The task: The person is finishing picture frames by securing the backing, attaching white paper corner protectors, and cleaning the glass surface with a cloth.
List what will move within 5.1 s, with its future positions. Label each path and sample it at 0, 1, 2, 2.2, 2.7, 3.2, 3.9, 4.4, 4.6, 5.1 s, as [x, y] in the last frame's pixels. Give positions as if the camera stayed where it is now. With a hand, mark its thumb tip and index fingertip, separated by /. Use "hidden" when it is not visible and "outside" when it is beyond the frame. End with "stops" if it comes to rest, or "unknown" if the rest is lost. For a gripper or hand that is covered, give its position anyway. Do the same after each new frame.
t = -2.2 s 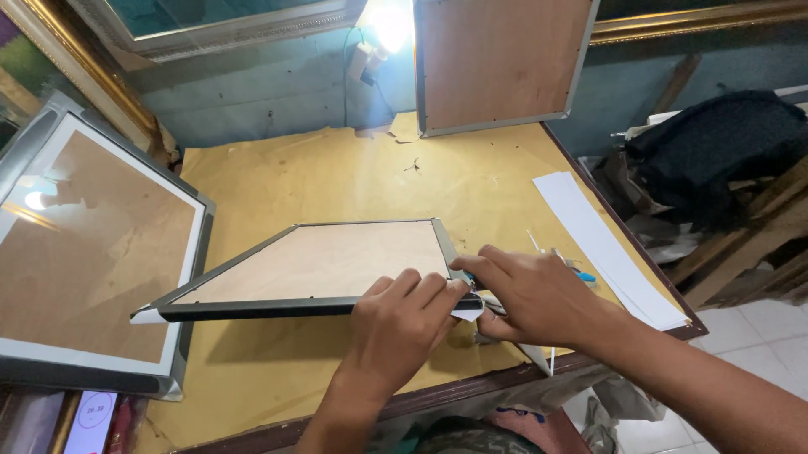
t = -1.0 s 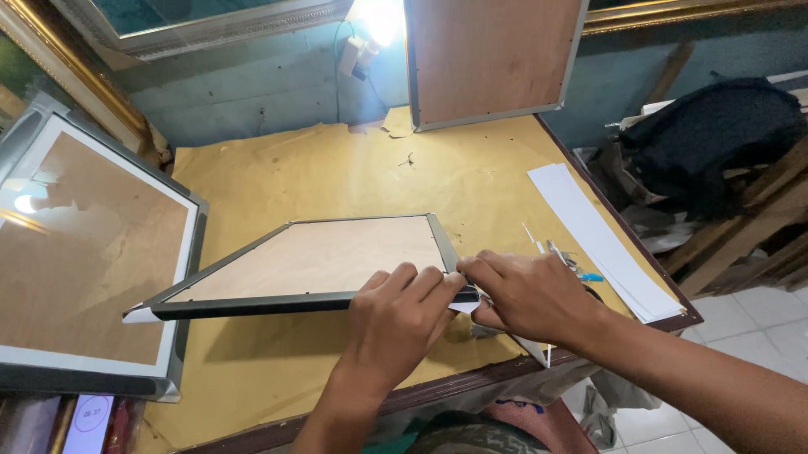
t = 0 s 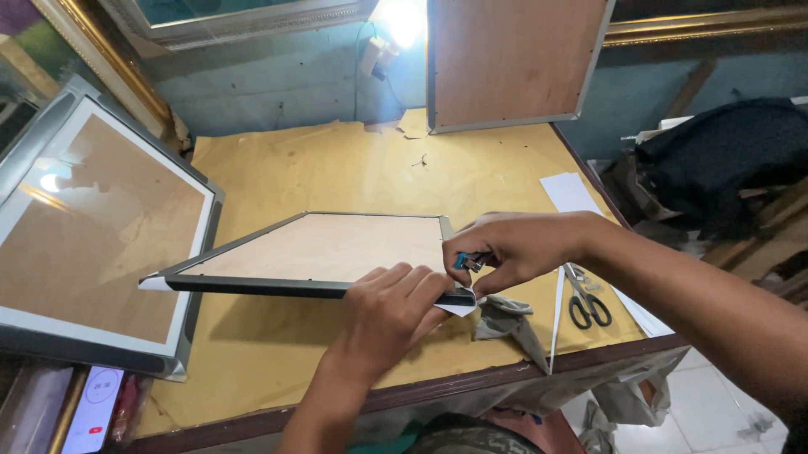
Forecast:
black picture frame with white mat: [338, 253] [342, 190] [414, 125] [405, 125] [400, 125] [399, 129] [373, 160] [353, 197] stops
metal stapler with blue tips: [480, 261] [514, 196] [599, 95] [600, 82] [572, 110] [554, 101] [560, 153] [507, 225] [503, 232] [506, 236]
left hand: [459, 303]/[444, 285] [473, 209]/[457, 190] [531, 90]/[523, 79] [533, 94]/[521, 84] [520, 85]/[515, 81] [519, 100]/[508, 88] [491, 177]/[495, 176] [478, 239]/[480, 233] [475, 242]/[478, 237] [477, 244]/[473, 237]
right hand: [467, 296]/[466, 282] [482, 219]/[468, 188] [559, 95]/[556, 84] [556, 93]/[550, 90] [535, 117]/[553, 78] [517, 101]/[522, 80] [509, 212]/[530, 139] [498, 257]/[479, 214] [499, 258]/[477, 219] [490, 256]/[480, 227]

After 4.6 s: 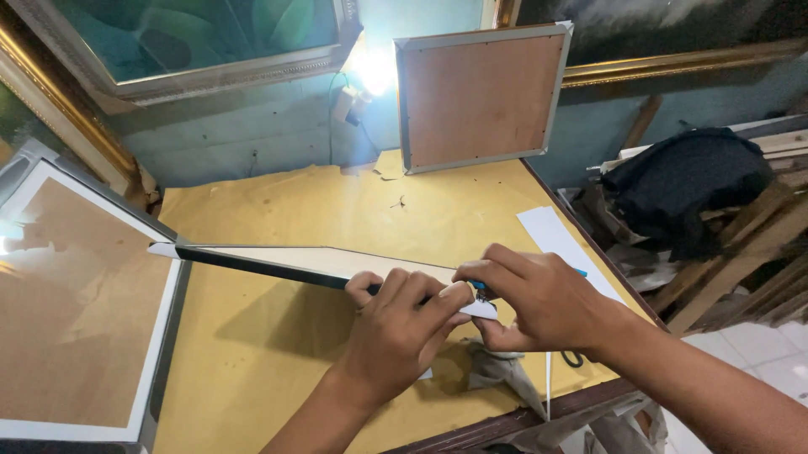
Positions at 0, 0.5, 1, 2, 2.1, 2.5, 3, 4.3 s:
black picture frame with white mat: [328, 267] [329, 268] [355, 227] [392, 162] [391, 163] [383, 175] [388, 195] [329, 281]
metal stapler with blue tips: [490, 291] [493, 295] [535, 216] [519, 315] stops
grey cleaning cloth: [501, 372] [501, 372] [501, 372] [493, 337] [498, 284] [483, 150] [491, 172] [405, 313]
left hand: [462, 304]/[465, 298] [465, 307]/[460, 299] [475, 222]/[486, 202] [501, 94]/[496, 64] [494, 97]/[486, 60] [458, 109]/[445, 58] [276, 282]/[299, 283] [235, 282]/[234, 266]
right hand: [487, 315]/[462, 276] [478, 313]/[465, 284] [535, 222]/[519, 185] [489, 331]/[480, 319] [505, 280]/[494, 271] [484, 157]/[495, 138] [502, 160]/[504, 156] [419, 287]/[440, 285]

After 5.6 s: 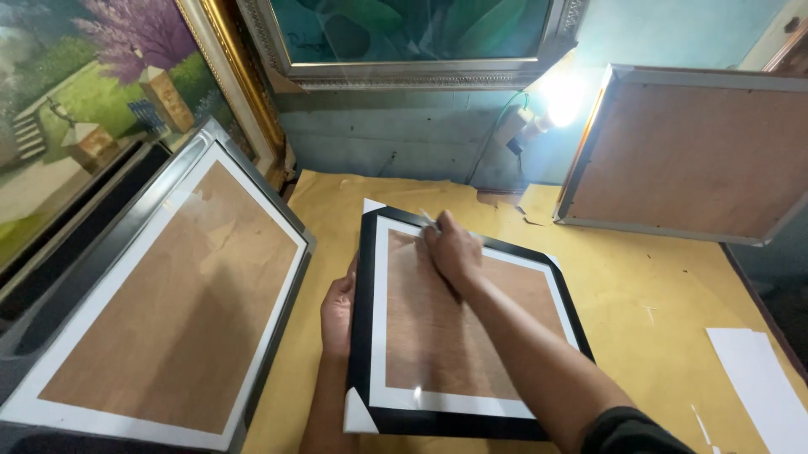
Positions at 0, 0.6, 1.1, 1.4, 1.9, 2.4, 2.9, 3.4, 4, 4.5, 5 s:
black picture frame with white mat: [461, 315] [471, 335] [454, 348] [461, 344] [454, 333] [450, 327] [453, 324] [465, 341] [459, 345] [443, 347] [449, 343]
grey cleaning cloth: [432, 231] [360, 267] [526, 343] [400, 403] [417, 413] [548, 445] [569, 429] [342, 364] [328, 380] [461, 263] [423, 263]
left hand: [351, 278]/[360, 249] [332, 280]/[356, 258] [348, 297]/[348, 281] [359, 297]/[353, 277] [354, 281]/[350, 266] [353, 279]/[350, 263] [343, 269]/[344, 259] [333, 315]/[341, 289] [293, 303]/[332, 275] [335, 301]/[335, 266] [331, 300]/[334, 269]
right hand: [429, 230]/[439, 231] [371, 269]/[378, 266] [520, 344]/[527, 340] [412, 415]/[421, 400] [422, 420]/[432, 406] [543, 443]/[544, 442] [559, 428]/[566, 428] [342, 365]/[350, 354] [327, 376]/[336, 361] [453, 256]/[460, 258] [423, 256]/[428, 257]

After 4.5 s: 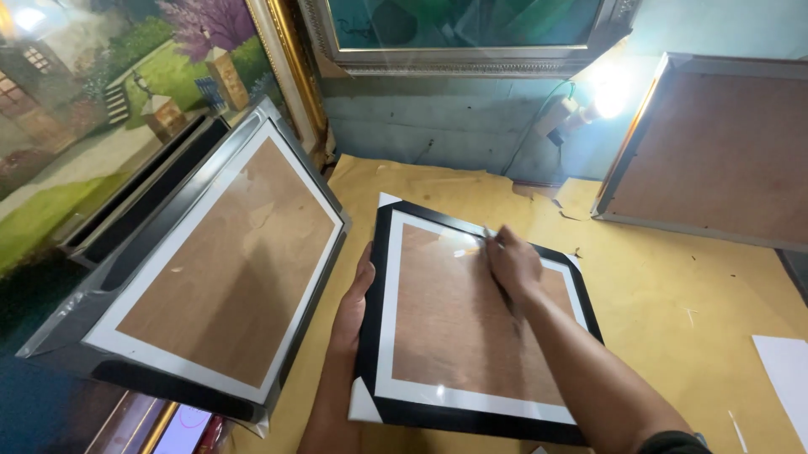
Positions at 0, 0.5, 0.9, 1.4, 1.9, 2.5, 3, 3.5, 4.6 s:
black picture frame with white mat: [473, 315] [479, 313] [468, 313] [482, 324] [476, 331] [475, 326] [474, 325] [475, 322] [478, 302]
grey cleaning cloth: [492, 246] [455, 243] [493, 249] [382, 316] [587, 359] [590, 419] [463, 397] [605, 369] [544, 247]
left hand: [375, 263]/[375, 233] [371, 264]/[374, 236] [348, 272]/[367, 247] [353, 272]/[369, 251] [387, 289]/[371, 260] [381, 272]/[373, 252] [380, 273]/[376, 253] [387, 277]/[377, 252] [387, 265]/[378, 244]
right hand: [485, 238]/[491, 241] [456, 236]/[460, 238] [495, 248]/[498, 245] [397, 325]/[400, 318] [578, 361]/[582, 364] [578, 420]/[586, 421] [465, 406]/[473, 403] [604, 361]/[605, 352] [540, 238]/[538, 237]

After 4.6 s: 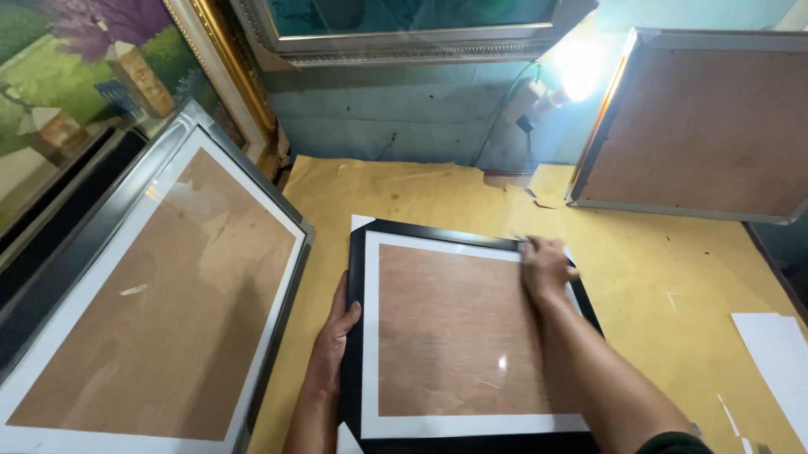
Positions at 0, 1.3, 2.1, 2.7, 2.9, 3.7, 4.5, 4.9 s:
black picture frame with white mat: [465, 330] [467, 350] [460, 350] [461, 346] [468, 348] [470, 352] [474, 334] [477, 348]
grey cleaning cloth: [525, 250] [535, 407] [541, 427] [579, 368] [561, 375] [536, 337] [549, 267] [392, 249]
left hand: [356, 301]/[345, 272] [365, 312]/[345, 274] [362, 301]/[348, 269] [358, 301]/[344, 270] [356, 303]/[342, 270] [343, 308]/[335, 275] [360, 322]/[340, 273] [355, 330]/[339, 281]
right hand: [521, 241]/[518, 239] [532, 408]/[536, 401] [535, 435]/[536, 422] [572, 375]/[574, 358] [553, 379]/[554, 371] [533, 341]/[532, 331] [549, 274]/[544, 269] [400, 257]/[398, 249]

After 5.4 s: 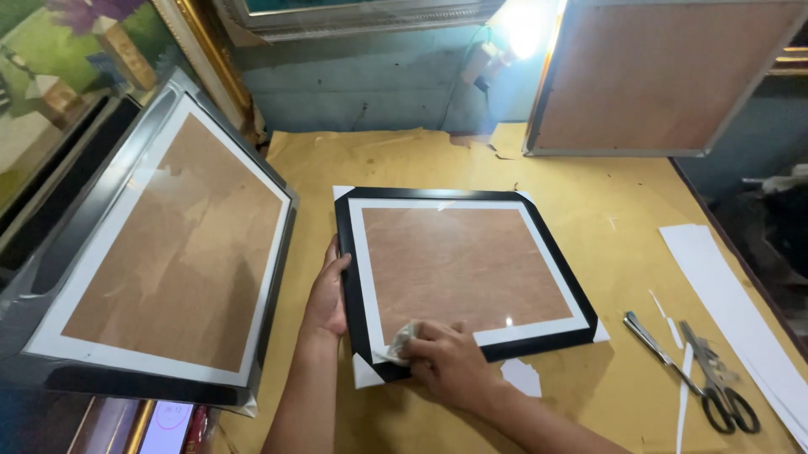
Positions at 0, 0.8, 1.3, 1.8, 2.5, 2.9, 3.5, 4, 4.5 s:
black picture frame with white mat: [457, 269] [485, 259] [517, 276] [607, 226] [738, 91] [709, 74] [697, 64] [689, 68] [675, 75]
grey cleaning cloth: [403, 342] [607, 382] [618, 378] [618, 378] hidden hidden hidden hidden hidden
left hand: [349, 254]/[345, 230] [388, 232]/[370, 192] [375, 223]/[370, 194] [455, 161]/[436, 159] [638, 56]/[600, 57] [637, 43]/[591, 36] [611, 35]/[570, 35] [600, 37]/[563, 43] [580, 124]/[540, 118]
right hand: [421, 365]/[406, 362] [632, 344]/[629, 337] [767, 267]/[711, 281] outside outside outside outside outside outside/[767, 96]

